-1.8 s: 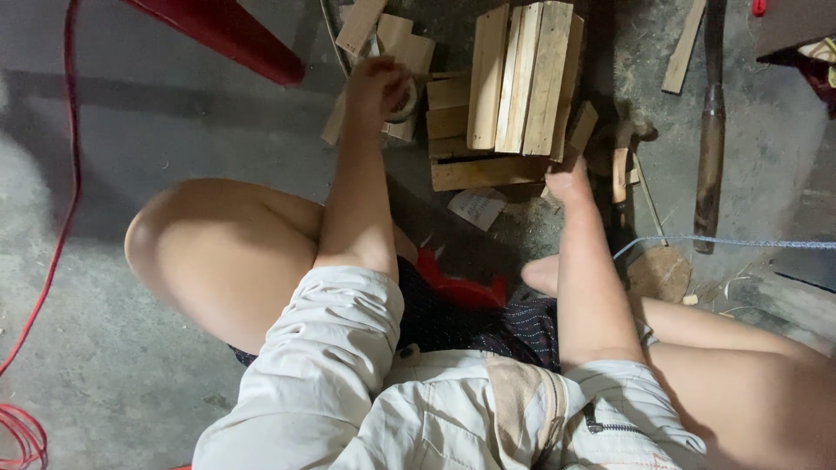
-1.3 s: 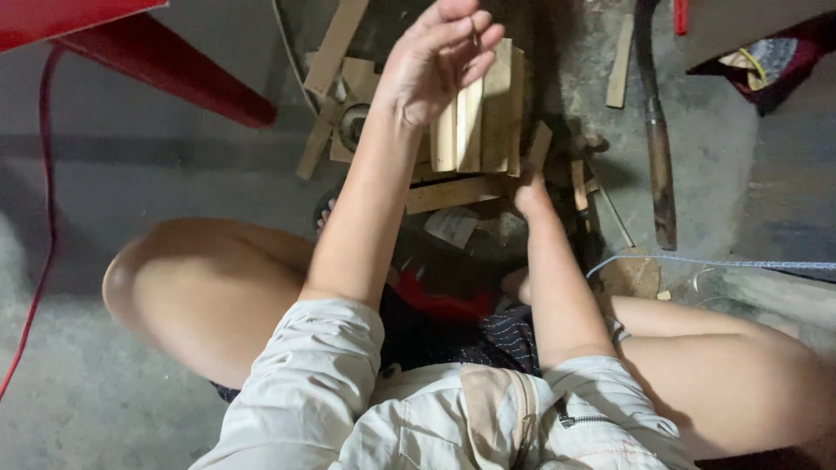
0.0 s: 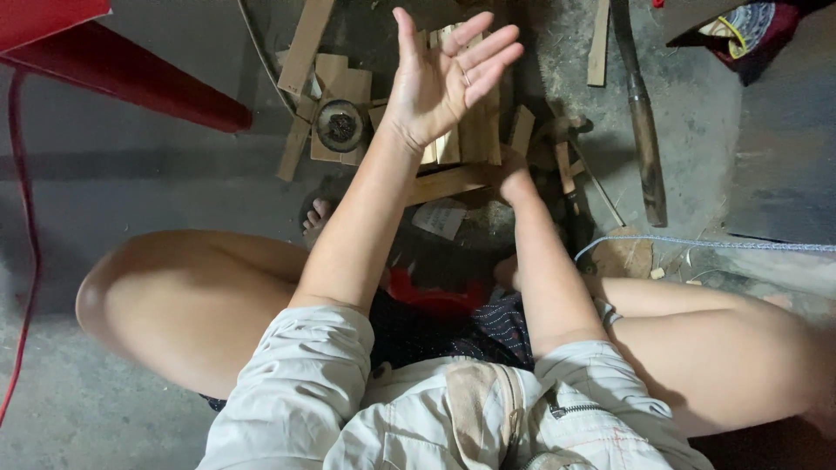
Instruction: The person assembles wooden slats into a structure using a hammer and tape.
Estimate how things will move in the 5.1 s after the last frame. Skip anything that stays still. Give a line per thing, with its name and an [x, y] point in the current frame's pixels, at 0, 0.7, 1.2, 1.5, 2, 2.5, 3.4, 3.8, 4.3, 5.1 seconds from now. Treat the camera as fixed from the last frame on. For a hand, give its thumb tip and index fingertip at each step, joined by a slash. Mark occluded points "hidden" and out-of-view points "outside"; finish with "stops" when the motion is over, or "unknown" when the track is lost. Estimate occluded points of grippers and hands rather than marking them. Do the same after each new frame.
wooden slat structure: [473, 120] [457, 104] stops
left hand: [398, 16]/[489, 21] [298, 79]/[314, 109] [341, 129]/[333, 119] [332, 125]/[340, 112] [333, 115]/[331, 113] [330, 118]/[331, 116] [331, 124]/[338, 115] [334, 122]/[333, 115] [332, 116]/[333, 115] [323, 112]/[332, 111]
right hand: [475, 160]/[478, 147] [498, 165]/[494, 151] [497, 165]/[496, 153] [498, 169]/[496, 157] [500, 167]/[498, 155] [499, 167]/[495, 155] [500, 166]/[497, 153] [496, 166]/[493, 156] [491, 164]/[491, 153] [500, 166]/[495, 152]

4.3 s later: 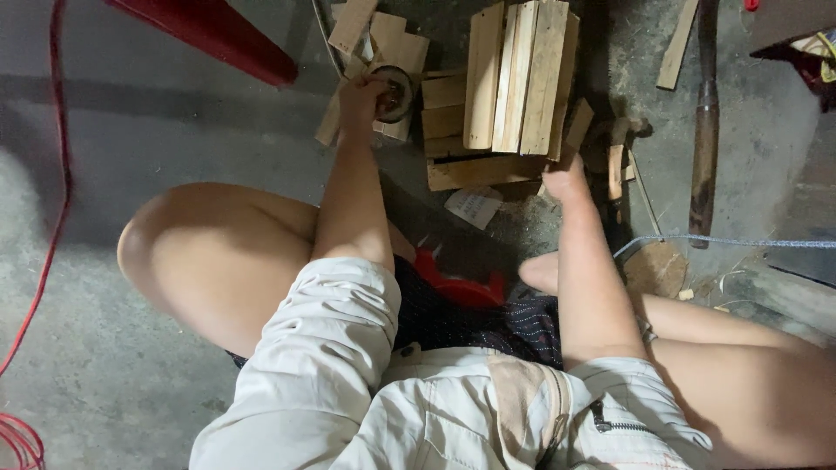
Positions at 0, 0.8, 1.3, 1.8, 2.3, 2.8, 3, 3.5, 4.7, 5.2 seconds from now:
wooden slat structure: [515, 85] [515, 86] [515, 86] [515, 86] [515, 85] [516, 86] [517, 86] [516, 85] [508, 100] [495, 92]
left hand: [383, 83]/[384, 82] [376, 77]/[385, 77] [379, 70]/[385, 73] [378, 71]/[385, 77] [380, 84]/[384, 74] [383, 83]/[386, 75] [384, 77]/[386, 72] [384, 82]/[390, 78] [479, 164]/[465, 183] [460, 141]/[471, 143]

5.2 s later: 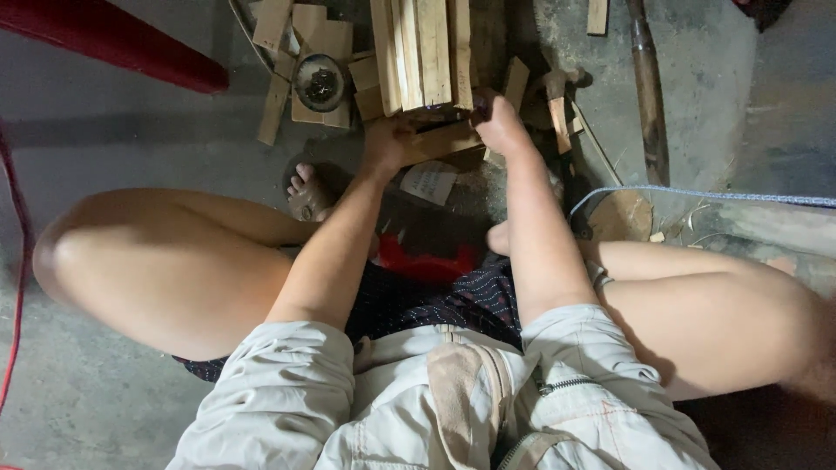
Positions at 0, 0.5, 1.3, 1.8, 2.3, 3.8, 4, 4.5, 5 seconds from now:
wooden slat structure: [423, 63] [421, 61] [429, 61] [435, 58] [434, 55] [440, 57] [441, 58] [440, 65] [440, 66]
left hand: [401, 118]/[413, 119] [409, 129]/[408, 136] [425, 139]/[428, 141] [425, 137]/[428, 140] [444, 128]/[445, 121] [433, 126]/[430, 142] [434, 137]/[428, 140] [433, 133]/[435, 138] [434, 128]/[440, 136]
right hand: [474, 119]/[476, 111] [486, 114]/[474, 85] [486, 105]/[484, 78] [474, 99]/[470, 92] [478, 120]/[487, 118] [471, 129]/[480, 135] [475, 126]/[480, 129] [467, 111]/[475, 101] [469, 114]/[477, 99]

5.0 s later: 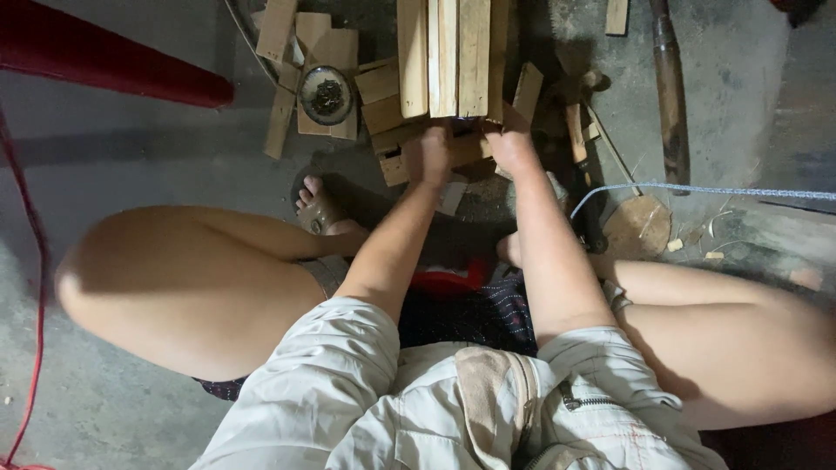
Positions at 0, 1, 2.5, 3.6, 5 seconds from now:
claw hammer: [576, 137] [576, 137] [576, 137] [610, 151] [501, 162]
left hand: [445, 128]/[450, 136] [448, 138]/[444, 150] [444, 140]/[445, 152] stops
right hand: [482, 118]/[490, 102] [485, 119]/[492, 107] [534, 126]/[533, 102] [586, 155]/[594, 163] [495, 162]/[510, 162]

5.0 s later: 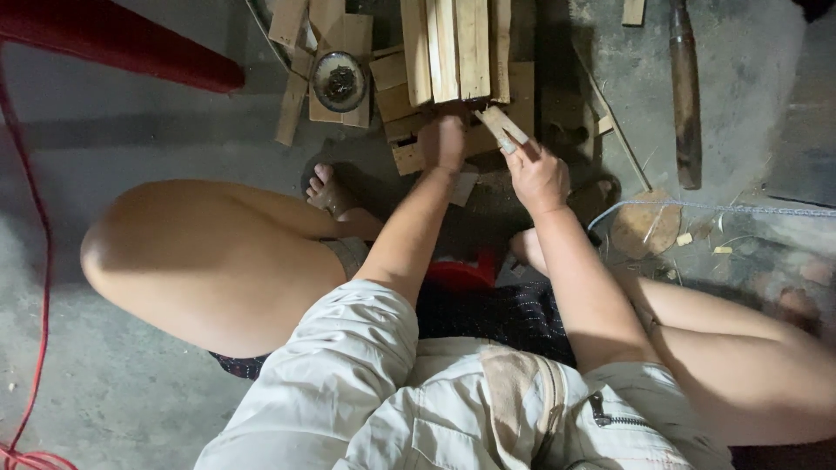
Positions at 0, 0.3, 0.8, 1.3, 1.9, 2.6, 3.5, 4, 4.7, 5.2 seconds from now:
claw hammer: [517, 146] [522, 142] [518, 144] [518, 137] [523, 132] [521, 133] [549, 138] [525, 136] [528, 142] [538, 139]
wooden slat structure: [456, 59] [455, 58] [450, 57] [455, 59] [483, 53] [491, 60] stops
left hand: [458, 120]/[461, 139] [459, 118]/[462, 139] [448, 112]/[460, 125] [461, 116]/[462, 133] [466, 126]/[457, 123] [456, 102]/[433, 97] [458, 105]/[452, 122] [460, 106]/[457, 127] [459, 109]/[450, 115] [459, 107]/[455, 116]
right hand: [508, 148]/[522, 149] [507, 140]/[526, 143] [507, 148]/[523, 151] [503, 139]/[520, 139] [507, 141]/[519, 138] [509, 142]/[515, 138] [536, 144]/[547, 147] [512, 144]/[519, 143] [518, 145]/[530, 148] [527, 146]/[539, 155]

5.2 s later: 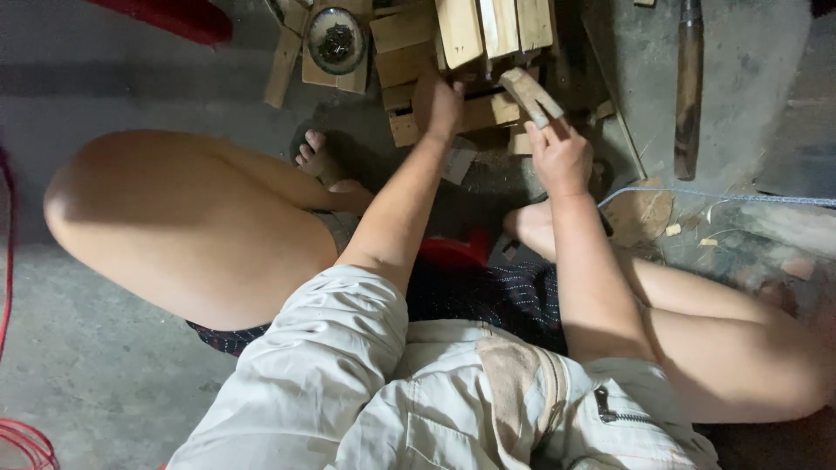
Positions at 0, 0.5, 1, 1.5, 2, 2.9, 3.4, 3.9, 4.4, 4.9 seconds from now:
claw hammer: [543, 117] [553, 182] [562, 184] [562, 184] [562, 184] [562, 184] [562, 184] [562, 184] [562, 184] [552, 188]
left hand: [458, 83]/[454, 93] [458, 85]/[455, 100] [460, 84]/[448, 85] [458, 78]/[447, 75] [456, 79]/[446, 79] [455, 80]/[431, 62] [448, 82]/[433, 73] [453, 79]/[451, 97] [454, 82]/[453, 100] [452, 88]/[451, 104]
right hand: [528, 125]/[540, 136] [513, 176]/[523, 158] [491, 98]/[499, 93] [485, 91]/[495, 114] [492, 94]/[491, 109] [506, 98]/[510, 106] [507, 99]/[513, 111] [480, 84]/[494, 107] [479, 84]/[487, 96] [524, 183]/[521, 169]

